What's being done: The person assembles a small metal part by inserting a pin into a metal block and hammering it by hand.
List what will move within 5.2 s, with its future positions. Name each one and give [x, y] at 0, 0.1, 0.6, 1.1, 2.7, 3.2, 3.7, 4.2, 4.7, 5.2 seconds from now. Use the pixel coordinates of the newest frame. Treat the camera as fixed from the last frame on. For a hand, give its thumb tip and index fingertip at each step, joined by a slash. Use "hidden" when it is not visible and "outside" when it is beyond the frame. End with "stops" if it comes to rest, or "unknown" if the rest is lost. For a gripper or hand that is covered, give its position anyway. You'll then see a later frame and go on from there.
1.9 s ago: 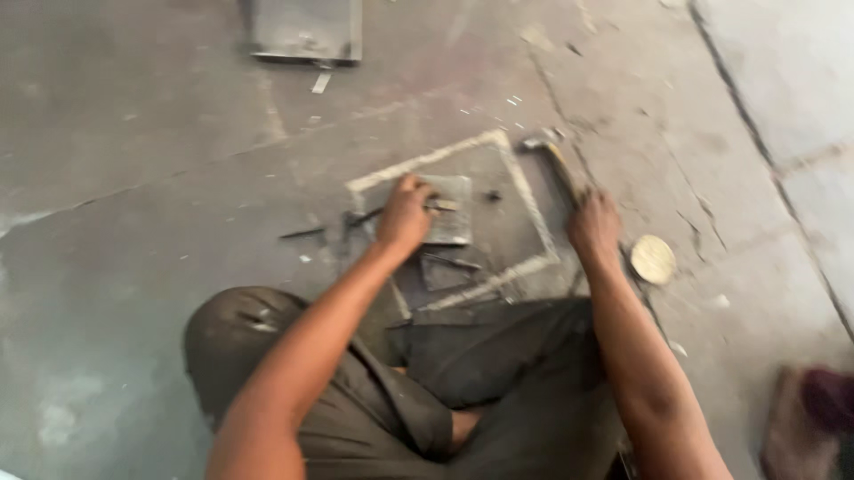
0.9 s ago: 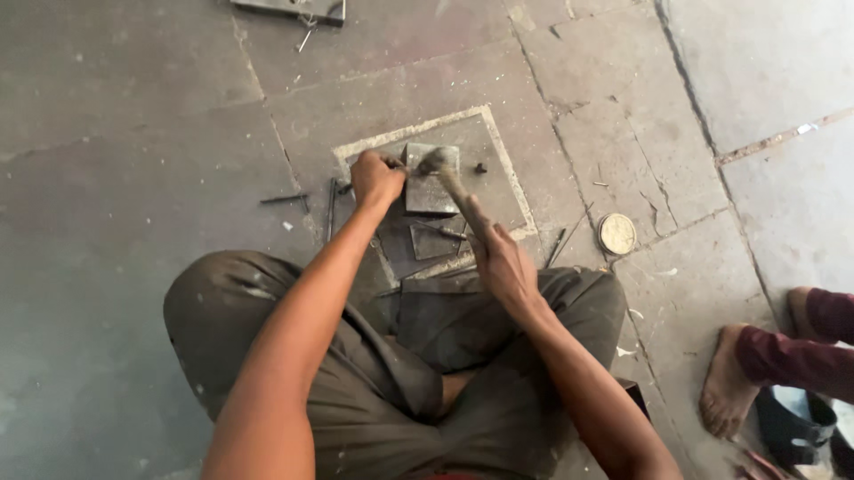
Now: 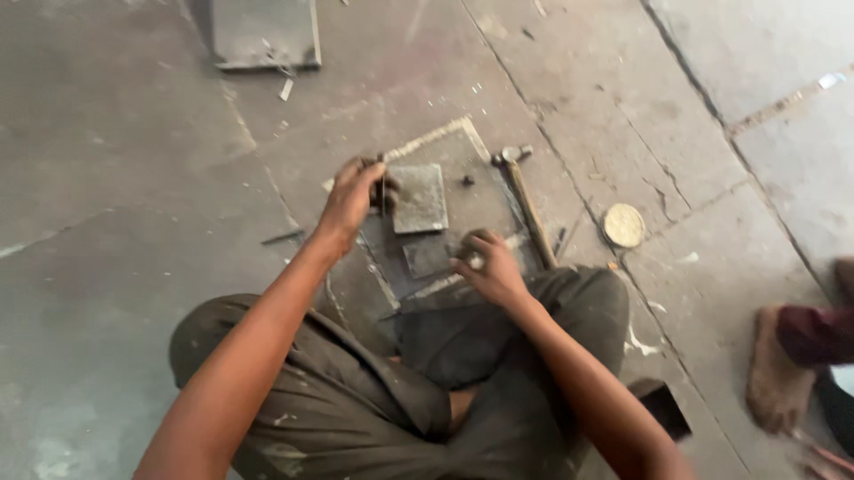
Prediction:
small metal part with holes: [380, 191] [367, 199] [368, 215] [367, 207] [366, 234] [349, 215] [364, 214] [366, 211] stops
T-handle tap wrench: [460, 255] [475, 243] [436, 240] [392, 231] [414, 242] [393, 212] [398, 220] [405, 217] [409, 206] [408, 210]
left hand: [381, 169]/[381, 176] [373, 174]/[377, 179] [348, 180]/[394, 204] [368, 213]/[388, 209] [364, 191]/[363, 221] [356, 174]/[349, 205] [359, 168]/[362, 210] [362, 169]/[366, 212] [367, 166]/[369, 202] [366, 169]/[366, 208]
right hand: [458, 261]/[463, 254] [467, 251]/[472, 245] [442, 240]/[442, 220] [390, 247]/[387, 235] [414, 243]/[421, 209] [433, 213]/[432, 184] [421, 249]/[423, 220] [421, 226]/[426, 198] [417, 223]/[421, 184] [421, 217]/[422, 194]

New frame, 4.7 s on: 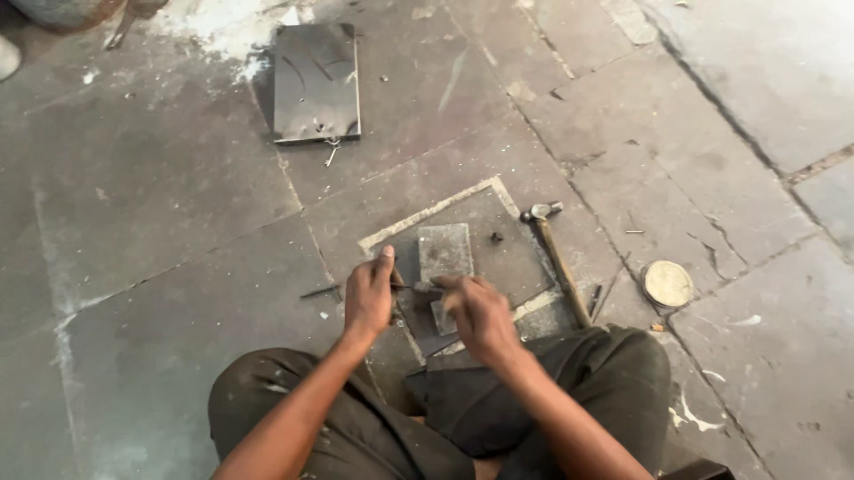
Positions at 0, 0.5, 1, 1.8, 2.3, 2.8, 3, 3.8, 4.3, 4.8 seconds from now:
small metal part with holes: [395, 280] [395, 285] [414, 288] [402, 281] [401, 284] [408, 285] [423, 283] [406, 283] [408, 282] [400, 292]
T-handle tap wrench: [430, 287] [431, 290] [449, 295] [435, 294] [439, 295] [444, 294] [452, 291] [435, 294] [439, 288] [432, 297]
left hand: [393, 248]/[397, 279] [393, 250]/[394, 285] [410, 253]/[410, 281] [400, 246]/[400, 283] [397, 247]/[402, 284] [405, 250]/[408, 285] [420, 257]/[416, 274] [405, 254]/[406, 284] [406, 252]/[412, 280] [393, 262]/[402, 281]
right hand: [437, 303]/[442, 265] [441, 297]/[444, 274] [459, 291]/[454, 291] [455, 317]/[458, 284] [453, 313]/[454, 283] [456, 307]/[458, 268] [471, 278]/[454, 266] [459, 283]/[443, 282] [450, 297]/[435, 277] [457, 272]/[431, 277]

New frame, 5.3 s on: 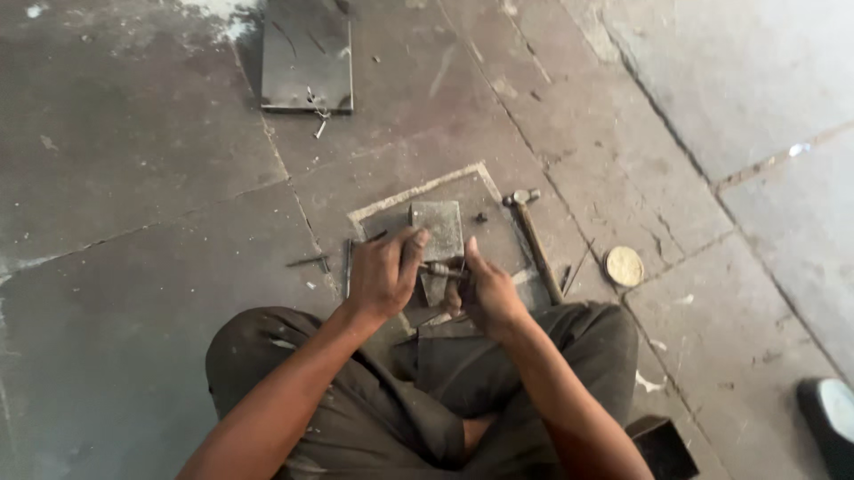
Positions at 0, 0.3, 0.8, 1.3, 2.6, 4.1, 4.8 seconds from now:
small metal part with holes: [418, 263] [403, 253] [407, 255] [400, 253] [395, 247] [389, 259] [403, 265]
T-handle tap wrench: [444, 269] [433, 263] [437, 263] [432, 259] [438, 247] [420, 261] [429, 274]
left hand: [420, 240]/[418, 250] [399, 219]/[402, 261] [400, 224]/[404, 260] [396, 220]/[404, 254] [382, 212]/[394, 255] [386, 226]/[386, 262] [405, 234]/[396, 262]
right hand: [463, 262]/[442, 257] [447, 291]/[452, 255] [452, 283]/[446, 255] [441, 274]/[436, 253] [457, 285]/[462, 229] [437, 276]/[434, 254] [432, 290]/[414, 265]

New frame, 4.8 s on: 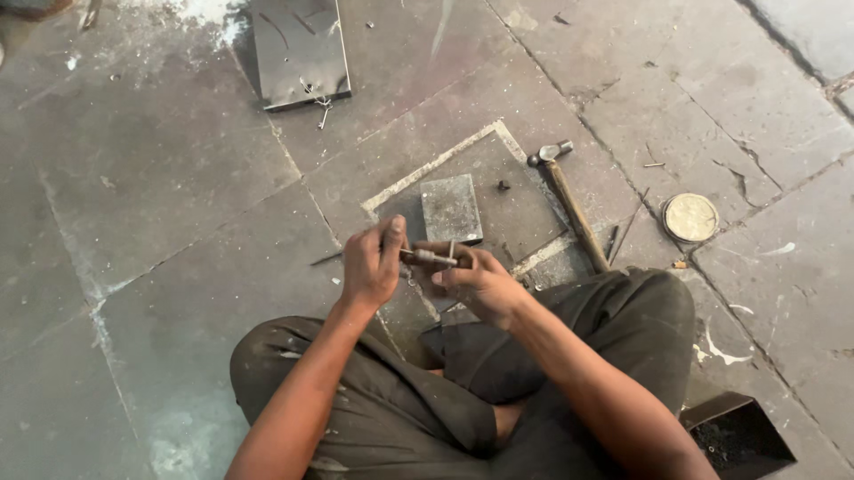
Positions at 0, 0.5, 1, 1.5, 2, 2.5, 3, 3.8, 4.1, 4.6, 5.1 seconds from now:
small metal part with holes: [403, 251] [400, 254] [402, 255] [407, 263] [415, 266] [416, 247] [428, 250] [450, 255] [452, 251] [457, 245] [458, 243]
T-handle tap wrench: [432, 257] [437, 256] [439, 263] [436, 271] [441, 268] [449, 250] [458, 256] [471, 265] [474, 263] [478, 260] [482, 258]
left hand: [397, 219]/[398, 245] [395, 214]/[401, 257] [404, 216]/[403, 259] [405, 225]/[409, 266] [415, 229]/[414, 270] [416, 223]/[418, 249] [453, 242]/[442, 254] [455, 242]/[437, 233] [457, 251]/[441, 241] [460, 246]/[444, 241] [463, 246]/[445, 238]
right hand: [434, 277]/[418, 247] [451, 262]/[419, 262] [463, 264]/[432, 259] [450, 286]/[447, 270] [459, 292]/[442, 258] [486, 275]/[456, 248] [465, 281]/[471, 253] [467, 277]/[473, 261] [464, 279]/[463, 260] [469, 274]/[476, 248] [469, 272]/[471, 254]

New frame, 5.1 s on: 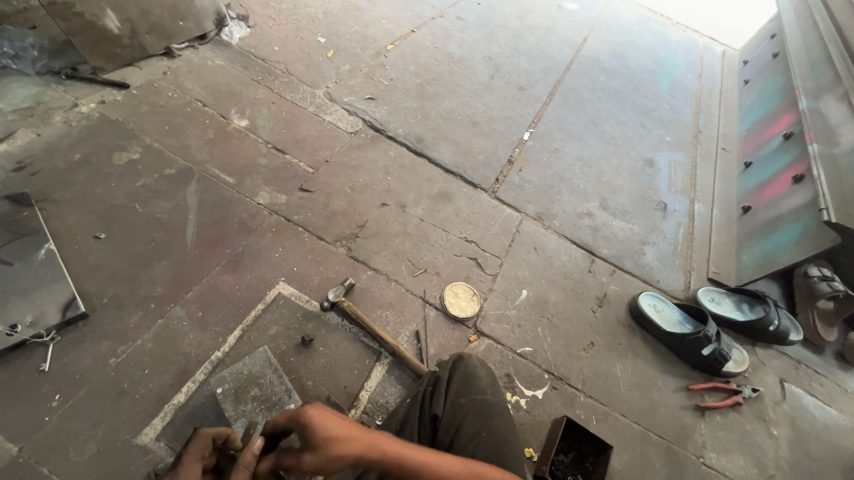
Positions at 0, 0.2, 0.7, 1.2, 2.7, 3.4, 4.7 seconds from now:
small metal part with holes: [248, 437] [246, 437] [250, 428] [250, 427] [252, 433] [247, 433] [81, 468]
T-handle tap wrench: [272, 445] [272, 447] [274, 447] [276, 447] [278, 451] [274, 453] [291, 422]
left hand: [255, 438]/[230, 441] [253, 437]/[230, 441] [256, 429]/[233, 436] [257, 431]/[233, 435] [258, 437]/[234, 439] [252, 436]/[228, 439] outside
right hand: [262, 472]/[260, 447] [266, 472]/[269, 439] [268, 459]/[261, 439] [270, 466]/[268, 438] [263, 473]/[265, 447] [269, 465]/[266, 446] [307, 429]/[294, 419]

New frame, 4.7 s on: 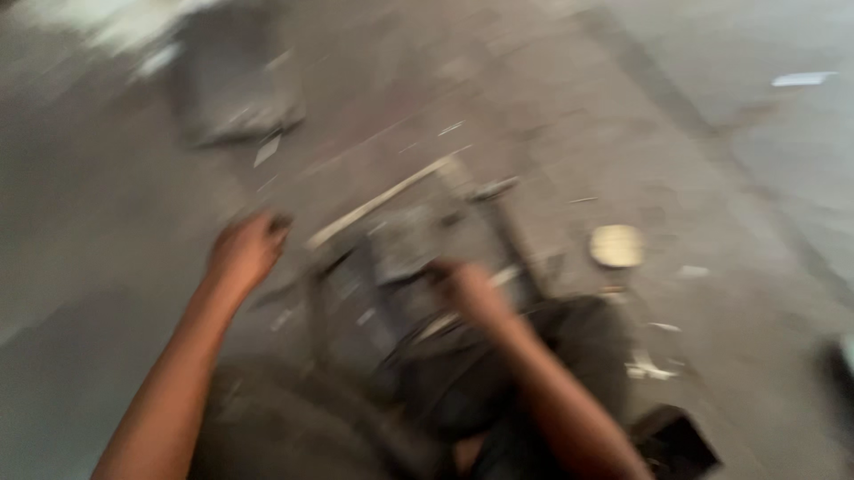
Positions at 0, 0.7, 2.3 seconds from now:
ball-peen hammer with wooden handle: [514, 240] [514, 240] outside
left hand: [279, 241]/[279, 236] [282, 267]/[277, 253] outside
right hand: [434, 286]/[426, 273] [433, 253]/[432, 240] [493, 76]/[530, 48]

